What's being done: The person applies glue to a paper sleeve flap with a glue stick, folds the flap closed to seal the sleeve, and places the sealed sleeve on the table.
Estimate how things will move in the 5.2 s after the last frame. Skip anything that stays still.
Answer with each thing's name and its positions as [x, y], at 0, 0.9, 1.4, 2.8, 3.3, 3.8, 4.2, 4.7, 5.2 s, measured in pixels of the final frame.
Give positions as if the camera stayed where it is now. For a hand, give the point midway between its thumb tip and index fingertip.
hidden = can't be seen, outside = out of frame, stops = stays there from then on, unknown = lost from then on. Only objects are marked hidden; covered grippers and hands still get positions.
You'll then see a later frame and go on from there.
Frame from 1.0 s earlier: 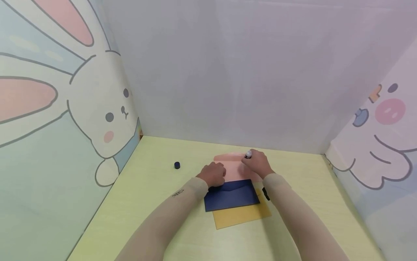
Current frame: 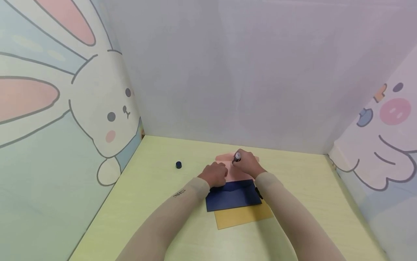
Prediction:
blue and white glue stick: [237, 158] [239, 158] [240, 158] [246, 158] [250, 159] [251, 158] [251, 156] [237, 157] [237, 159]
right hand: [236, 163] [237, 163] [239, 163] [246, 162] [249, 163] [250, 163] [248, 159] [236, 161] [237, 163]

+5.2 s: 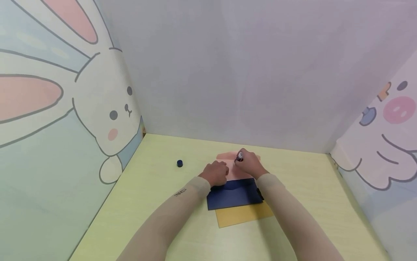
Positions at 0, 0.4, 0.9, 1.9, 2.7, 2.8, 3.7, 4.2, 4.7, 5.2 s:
blue and white glue stick: [239, 157] [242, 158] [246, 158] [252, 157] [268, 168] [271, 176] [275, 186] [279, 188] stops
pink paper envelope: [237, 172] [237, 172] [237, 172] [237, 172] [237, 172] [237, 172] [243, 169] stops
left hand: [225, 179] [225, 179] [226, 179] [225, 179] [225, 179] [225, 179] [233, 167] [235, 166] [236, 166] [241, 167]
right hand: [239, 162] [242, 162] [245, 162] [250, 161] [268, 170] [270, 177] [275, 190] [278, 191] stops

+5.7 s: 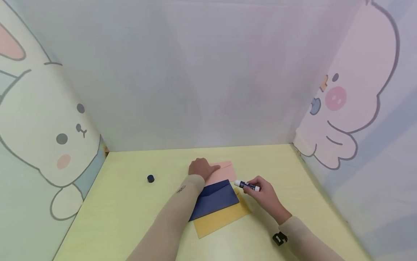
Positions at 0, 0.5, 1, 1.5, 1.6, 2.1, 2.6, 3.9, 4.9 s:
left hand: [213, 172] [211, 172] [205, 171] [204, 170] [204, 170] [206, 170] [216, 174] [205, 173] [215, 173]

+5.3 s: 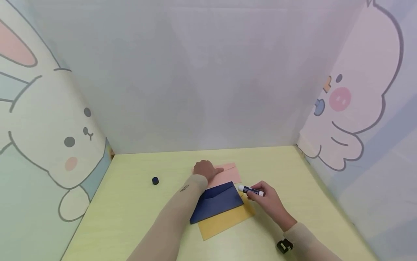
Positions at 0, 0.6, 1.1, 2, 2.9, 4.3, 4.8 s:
left hand: [217, 175] [210, 174] [207, 174] [212, 173] [217, 175] [206, 171] [206, 171]

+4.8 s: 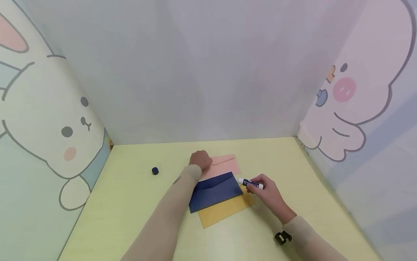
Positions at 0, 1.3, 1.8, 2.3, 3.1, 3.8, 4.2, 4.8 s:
blue and white glue stick: [251, 184] [255, 184] [254, 184] [247, 179] [217, 162] [208, 159] [210, 159] [212, 161]
left hand: [207, 163] [208, 165] [208, 164] [204, 163] [187, 162] [211, 175] [213, 175] [216, 174]
right hand: [250, 187] [254, 187] [253, 187] [248, 186] [217, 164] [207, 163] [209, 163] [211, 162]

